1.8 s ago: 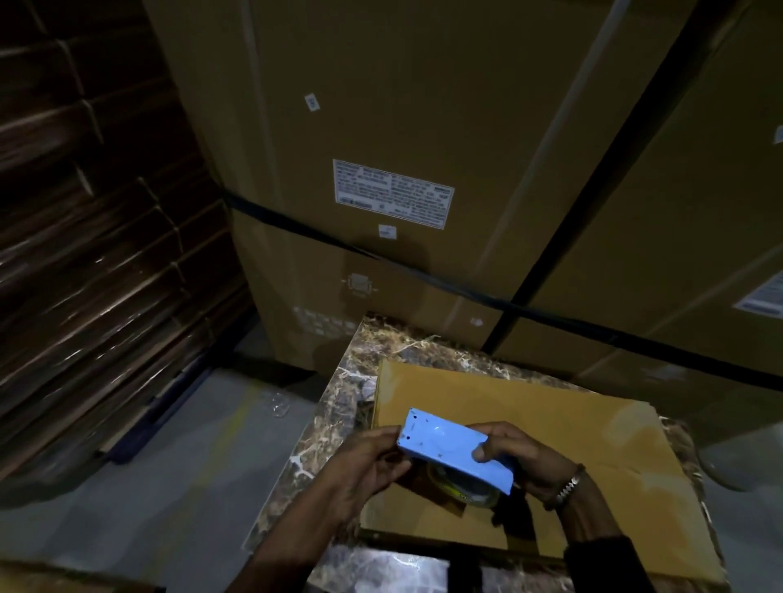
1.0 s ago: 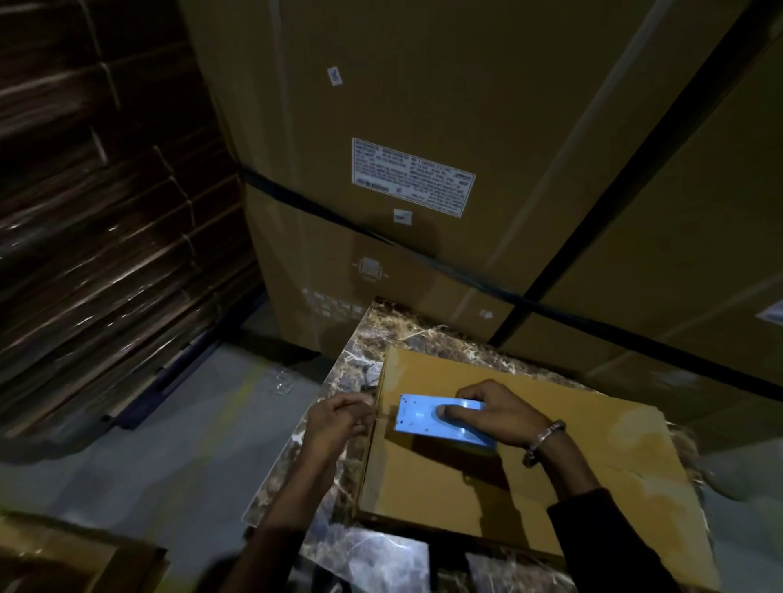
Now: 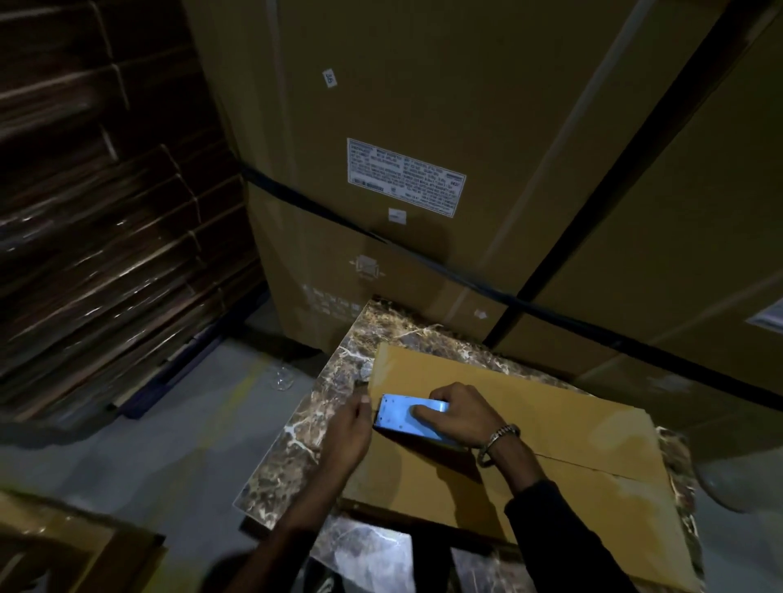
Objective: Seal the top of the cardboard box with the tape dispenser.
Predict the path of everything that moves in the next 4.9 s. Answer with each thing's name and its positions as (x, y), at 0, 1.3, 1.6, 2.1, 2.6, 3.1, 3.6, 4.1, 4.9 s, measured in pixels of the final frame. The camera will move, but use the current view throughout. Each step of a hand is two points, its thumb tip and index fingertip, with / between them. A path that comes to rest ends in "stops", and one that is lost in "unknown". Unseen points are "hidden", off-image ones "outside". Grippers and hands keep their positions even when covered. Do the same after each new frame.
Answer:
blue tape dispenser: (418, 417) (464, 433) (465, 435) (526, 445) (532, 447) (532, 447) (613, 466) (627, 469) (634, 470)
flat brown cardboard box: (514, 457) (546, 468) (549, 467) (549, 470) (542, 464) (543, 464) (555, 469) (542, 462) (538, 457)
left hand: (363, 395)/(370, 395) (369, 401)/(363, 423) (383, 398)/(367, 421) (381, 398)/(366, 430) (460, 433)/(434, 397) (468, 427)/(391, 401) (470, 426)/(393, 400) (570, 451)/(507, 410) (569, 446)/(516, 400)
right hand: (416, 404)/(442, 422) (460, 427)/(481, 419) (459, 430)/(479, 417) (518, 439)/(559, 440) (517, 437)/(553, 443) (521, 434)/(554, 443) (608, 458)/(630, 464) (618, 451)/(658, 467) (624, 455)/(651, 471)

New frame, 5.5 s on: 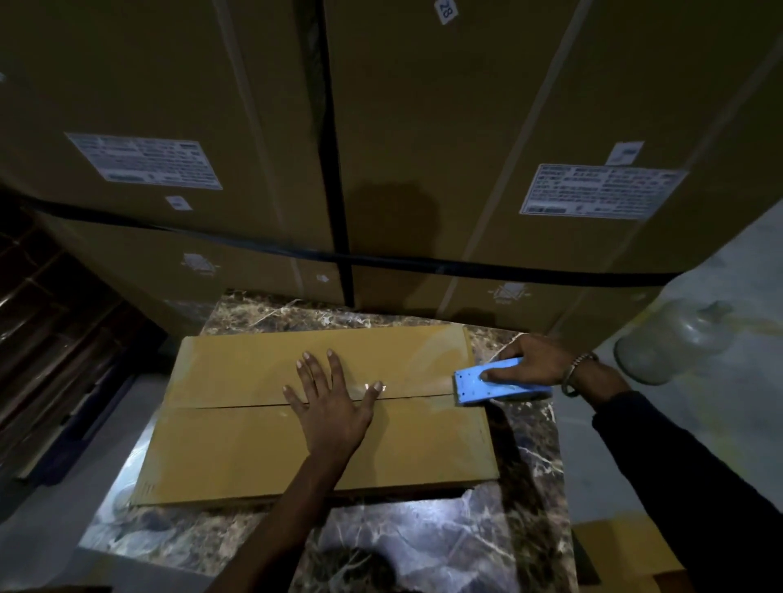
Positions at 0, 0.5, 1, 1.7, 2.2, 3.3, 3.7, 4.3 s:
blue tape dispenser: (493, 383) (517, 390) (552, 394) (516, 403) (447, 425) (430, 439) (454, 448) (465, 461)
flat brown cardboard box: (318, 406) (336, 406) (338, 409) (318, 399) (258, 376) stops
left hand: (375, 382)/(327, 353) (449, 391)/(422, 356) (446, 391)/(420, 358) (491, 459)/(458, 386) (389, 458)/(383, 390) stops
right hand: (483, 370)/(508, 376) (511, 375)/(541, 393) (547, 380)/(582, 399) (510, 387)/(547, 405) (451, 412)/(484, 434) (420, 413)/(446, 434) (456, 428)/(489, 455) (450, 476)/(462, 490)

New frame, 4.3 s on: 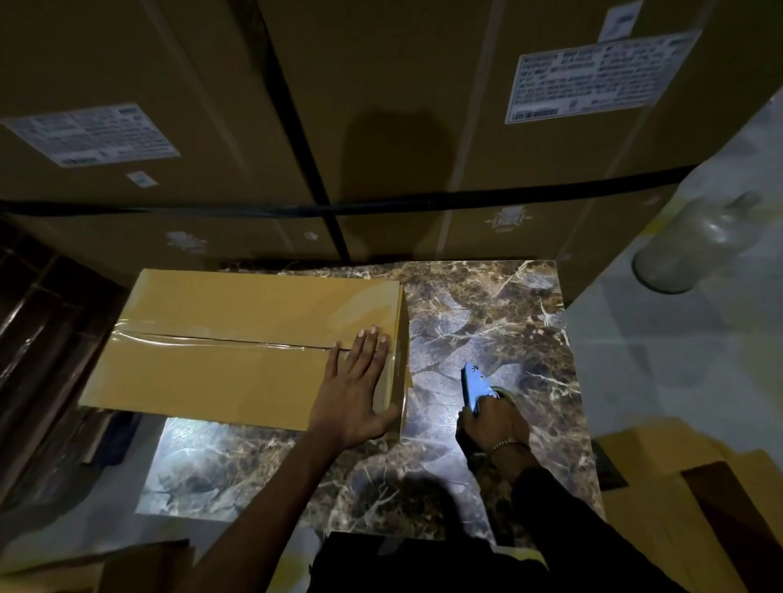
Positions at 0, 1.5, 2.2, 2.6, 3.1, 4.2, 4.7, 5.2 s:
blue tape dispenser: (480, 394) (486, 402) (486, 402) (486, 402) (486, 402) (478, 391) (489, 392) (471, 377)
flat brown cardboard box: (252, 346) (247, 349) (231, 345) (225, 346) (217, 348) (224, 358) (238, 387) (233, 372)
left hand: (401, 398)/(382, 337) (342, 372)/(345, 344) (344, 382)/(352, 345) (215, 346)/(196, 317) (155, 325)/(114, 320) (338, 423)/(338, 362) (357, 435)/(341, 375) (379, 335)/(399, 352)
right hand: (465, 410)/(478, 422) (357, 372)/(374, 337) (354, 369)/(371, 335) (342, 371)/(358, 334) (340, 370)/(357, 333) (444, 401)/(453, 398) (463, 415)/(478, 422) (452, 379)/(467, 385)

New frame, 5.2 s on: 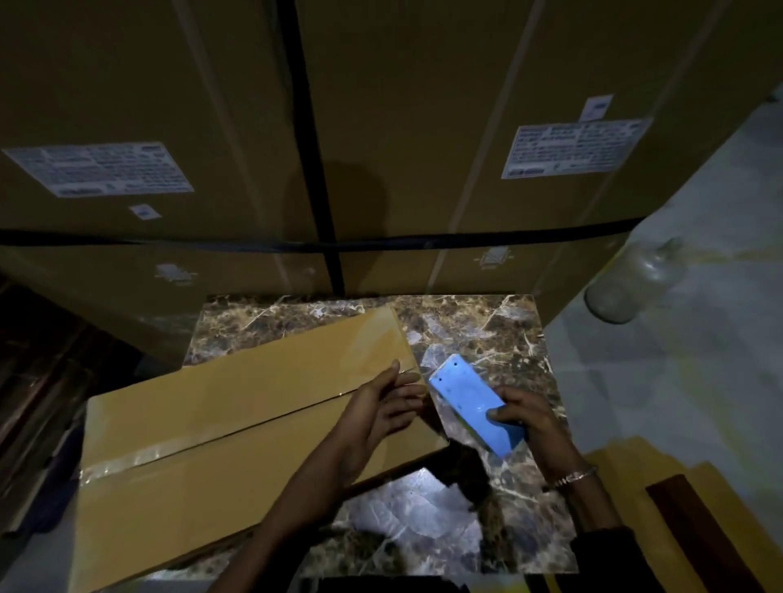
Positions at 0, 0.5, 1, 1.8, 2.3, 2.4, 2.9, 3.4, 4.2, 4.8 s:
blue tape dispenser: (476, 405) (458, 429) (437, 413) (418, 368) (415, 367) (414, 366) (435, 408) (433, 408) (450, 444) (470, 486)
left hand: (404, 367)/(420, 383) (413, 396)/(424, 395) (390, 347)/(395, 352) (396, 303)/(387, 312) (387, 299)/(376, 319) (388, 300)/(381, 314) (387, 302)/(381, 315) (418, 349)/(410, 319) (434, 392)/(428, 355) (432, 388)/(426, 352)
right hand: (483, 406)/(486, 412) (457, 421)/(470, 433) (439, 378)/(447, 410) (425, 343)/(438, 374) (420, 340)/(431, 374) (417, 339)/(422, 378) (444, 383)/(450, 423) (445, 382)/(452, 420) (460, 424)/(471, 468) (488, 479)/(503, 522)

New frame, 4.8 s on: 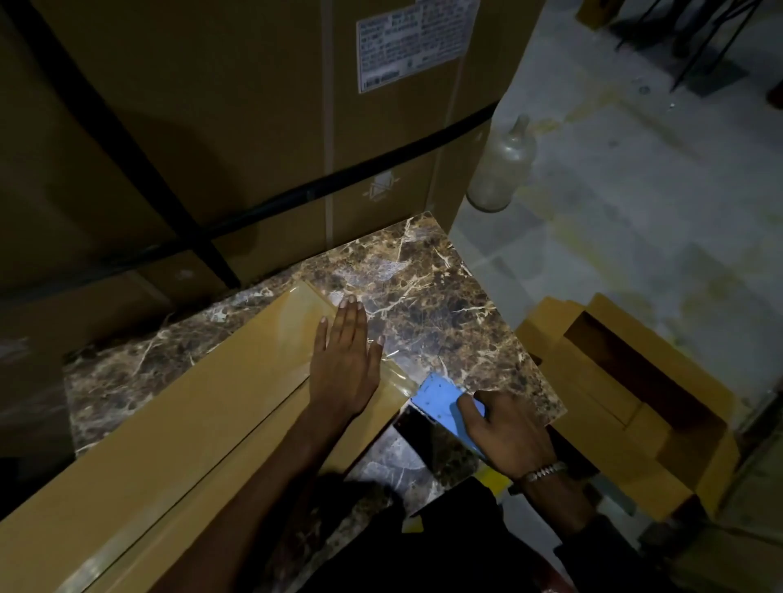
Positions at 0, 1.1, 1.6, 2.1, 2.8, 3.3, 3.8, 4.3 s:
blue tape dispenser: (448, 410) (449, 418) (470, 390) (464, 394) (471, 399) stops
flat brown cardboard box: (214, 467) (214, 467) (214, 467) (214, 467) (214, 467) (214, 467) (207, 466) (191, 481)
left hand: (378, 340)/(357, 308) (406, 356)/(384, 323) (406, 355)/(386, 322) (338, 331)/(328, 306) (320, 298)/(300, 284) (319, 297)/(301, 283) (266, 313)/(256, 332) (246, 320)/(243, 345)
right hand: (462, 397)/(489, 426) (445, 417)/(469, 431) (466, 386)/(488, 384) (464, 398)/(471, 394) (408, 365)/(388, 364) (360, 342)/(372, 346) (327, 321)/(342, 298) (286, 299)/(287, 284)

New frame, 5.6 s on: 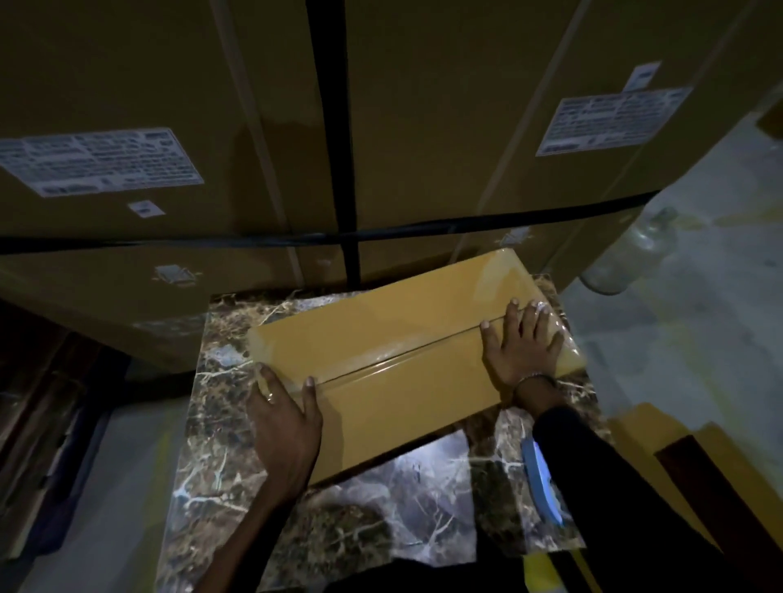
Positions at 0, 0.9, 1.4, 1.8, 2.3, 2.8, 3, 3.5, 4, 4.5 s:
blue tape dispenser: (544, 482) (550, 471) (452, 474) (334, 443) (258, 374) (243, 359) (237, 354) (240, 355) (248, 356) (247, 364)
left hand: (311, 380)/(264, 369) (348, 392)/(333, 369) (378, 399)/(389, 412) (306, 398)/(314, 407) (253, 345)/(256, 348) (256, 320)/(254, 325) (249, 326)/(251, 329) (244, 318)/(253, 323) (254, 330)/(262, 339) (250, 347)/(261, 346)
right hand: (489, 321)/(517, 301) (532, 495)/(547, 498) (462, 488)/(453, 471) (336, 451)/(337, 441) (257, 368)/(260, 376) (247, 344)/(256, 364) (240, 340)/(255, 360) (246, 340)/(260, 361) (241, 339)/(258, 368) (238, 343)/(256, 373)

